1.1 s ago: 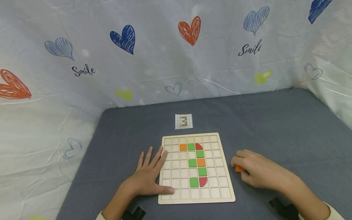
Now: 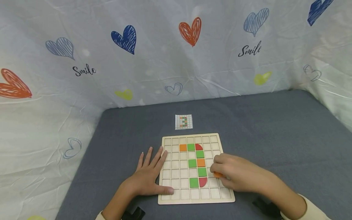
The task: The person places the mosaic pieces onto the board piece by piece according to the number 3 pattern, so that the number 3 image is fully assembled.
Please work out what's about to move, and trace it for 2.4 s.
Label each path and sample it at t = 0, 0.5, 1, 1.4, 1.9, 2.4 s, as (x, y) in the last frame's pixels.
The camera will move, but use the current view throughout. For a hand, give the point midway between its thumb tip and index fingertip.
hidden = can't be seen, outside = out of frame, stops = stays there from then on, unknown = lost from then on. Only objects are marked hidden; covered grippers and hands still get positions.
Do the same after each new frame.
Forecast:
orange square mosaic tile: (218, 175) (206, 180) (195, 184) (189, 185) hidden hidden
right hand: (218, 176) (207, 180) (198, 184) (192, 184) (185, 185) (185, 186)

